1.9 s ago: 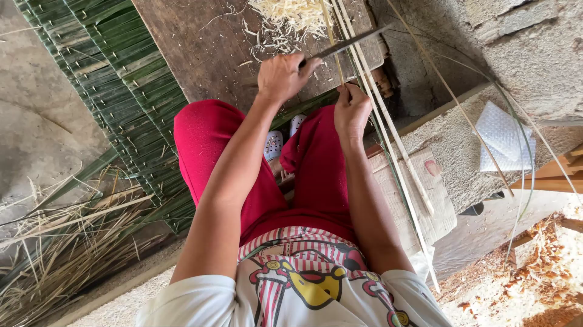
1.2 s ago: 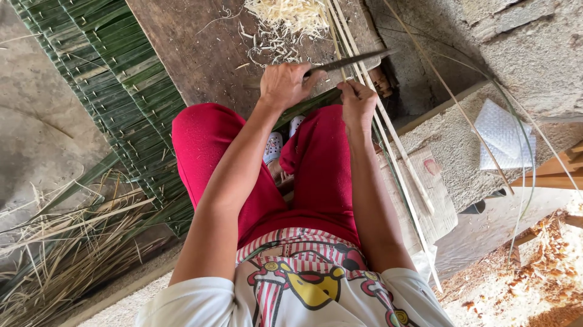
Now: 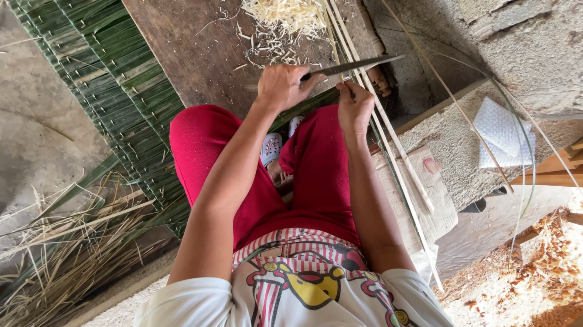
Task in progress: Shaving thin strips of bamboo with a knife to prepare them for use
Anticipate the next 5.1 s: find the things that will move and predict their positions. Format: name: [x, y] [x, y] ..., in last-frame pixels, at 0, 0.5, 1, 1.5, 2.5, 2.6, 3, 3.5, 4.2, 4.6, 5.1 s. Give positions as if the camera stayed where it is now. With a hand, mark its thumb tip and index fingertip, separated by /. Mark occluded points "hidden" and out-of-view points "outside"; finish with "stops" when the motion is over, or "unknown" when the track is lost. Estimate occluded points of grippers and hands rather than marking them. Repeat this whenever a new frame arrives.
long knife: [335, 70] [320, 41] [333, 65] [332, 66] [327, 73] [321, 63] [329, 78] [330, 72] [324, 63] [330, 75] [330, 72]
thin bamboo strip: [342, 77] [341, 80] [342, 75] [339, 77] [339, 83] [337, 84] [343, 84] [338, 81] [337, 86] [340, 89] [337, 91]
left hand: [320, 76]/[302, 85] [307, 56]/[288, 70] [319, 72]/[309, 69] [319, 73]/[308, 65] [315, 76]/[293, 89] [309, 68]/[289, 81] [320, 78]/[296, 89] [318, 72]/[300, 84] [313, 70]/[293, 82] [318, 77]/[296, 89] [319, 75]/[298, 88]
right hand: [342, 85]/[338, 97] [342, 91]/[335, 91] [341, 82]/[333, 84] [339, 85]/[331, 86] [342, 95]/[335, 94] [341, 97]/[335, 96] [343, 93]/[337, 91] [340, 93]/[333, 91] [340, 98]/[332, 97] [340, 101]/[335, 100] [340, 103]/[333, 102]

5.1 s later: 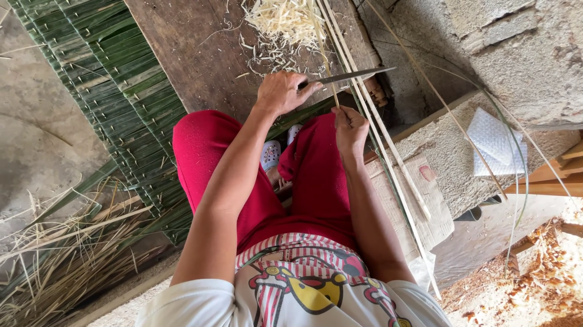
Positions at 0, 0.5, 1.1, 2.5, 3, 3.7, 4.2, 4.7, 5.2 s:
long knife: [330, 80] [330, 62] [343, 88] [335, 80] [324, 66] [332, 79] [338, 87] [335, 69] [326, 50]
thin bamboo strip: [336, 99] [330, 98] [343, 84] [338, 88] [337, 97] [336, 93] [336, 95] [332, 97] [337, 98]
left hand: [319, 83]/[299, 96] [313, 72]/[315, 72] [327, 92]/[328, 85] [320, 84]/[318, 80] [314, 75]/[310, 68] [319, 83]/[317, 81] [324, 95]/[321, 67] [319, 78]/[321, 64] [315, 67]/[307, 51]
right hand: [339, 110]/[332, 109] [334, 110]/[329, 105] [344, 89]/[339, 90] [341, 99]/[336, 96] [339, 109]/[335, 106] [340, 103]/[335, 99] [338, 107]/[332, 102] [334, 109]/[330, 104] [339, 111]/[335, 107]

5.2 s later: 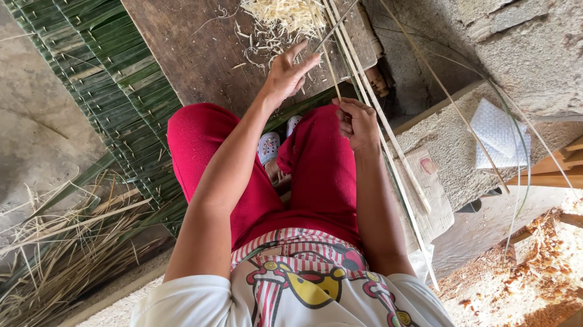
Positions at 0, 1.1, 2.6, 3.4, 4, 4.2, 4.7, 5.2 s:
long knife: [325, 40] [294, 36] [303, 34] [326, 94] [329, 76] [326, 80] [327, 76] [326, 70]
thin bamboo strip: [337, 91] [357, 105] [334, 113] [327, 93] [327, 78] [324, 77] [324, 74] [321, 77]
left hand: [314, 58]/[306, 41] [297, 51]/[291, 35] [308, 53]/[305, 64] [312, 108]/[300, 108] [322, 91]/[305, 97] [320, 91]/[304, 97] [318, 89]/[305, 98] [314, 83]/[301, 93]
right hand: [339, 104]/[334, 100] [359, 117]/[354, 115] [338, 128]/[332, 128] [332, 103]/[323, 103] [336, 89]/[330, 89] [333, 89]/[329, 88] [327, 84]/[325, 87] [326, 87]/[322, 91]

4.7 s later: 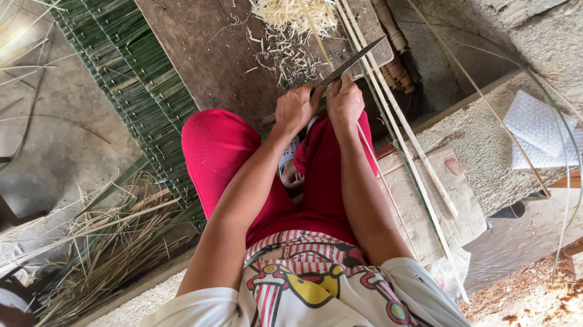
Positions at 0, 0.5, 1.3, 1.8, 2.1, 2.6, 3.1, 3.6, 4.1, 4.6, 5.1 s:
long knife: [334, 75] [334, 68] [332, 76] [332, 68] [324, 64] [334, 63] [343, 71] [335, 78] [318, 54] [336, 77] [320, 55]
left hand: [325, 88]/[314, 98] [321, 83]/[310, 93] [322, 86]/[313, 97] [317, 79]/[304, 97] [315, 77]/[303, 91] [323, 74]/[323, 85] [324, 86]/[322, 92] [326, 86]/[316, 92] [309, 68]/[298, 85] [324, 86]/[315, 96] [309, 68]/[297, 84]

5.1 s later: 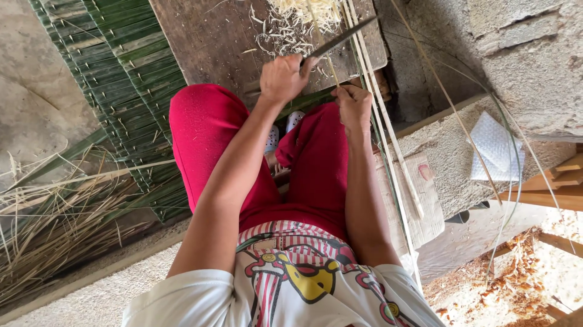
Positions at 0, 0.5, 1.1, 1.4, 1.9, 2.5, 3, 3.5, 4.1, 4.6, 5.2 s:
long knife: [325, 48] [341, 75] [333, 53] [341, 78] [342, 73] [343, 62] [342, 77] [342, 79] [344, 70] [343, 73] [339, 75]
left hand: [313, 60]/[298, 74] [325, 83]/[312, 90] [316, 63]/[302, 79] [327, 83]/[312, 92] [327, 79]/[313, 89] [328, 72]/[327, 78] [330, 89]/[317, 93] [331, 88]/[316, 94] [325, 80]/[315, 88] [330, 81]/[318, 90] [323, 81]/[313, 88]

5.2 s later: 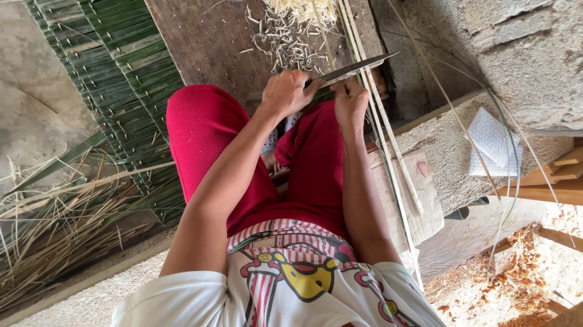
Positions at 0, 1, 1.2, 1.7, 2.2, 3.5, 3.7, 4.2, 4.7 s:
long knife: [335, 74] [337, 77] [330, 66] [322, 56] [339, 57] [337, 74] stops
left hand: [320, 81]/[310, 88] [322, 86]/[307, 94] [317, 70]/[303, 87] [312, 62]/[298, 80] [324, 66]/[326, 68] [323, 86]/[311, 90] [323, 86]/[308, 94] [325, 83]/[307, 94] [325, 86]/[302, 100]

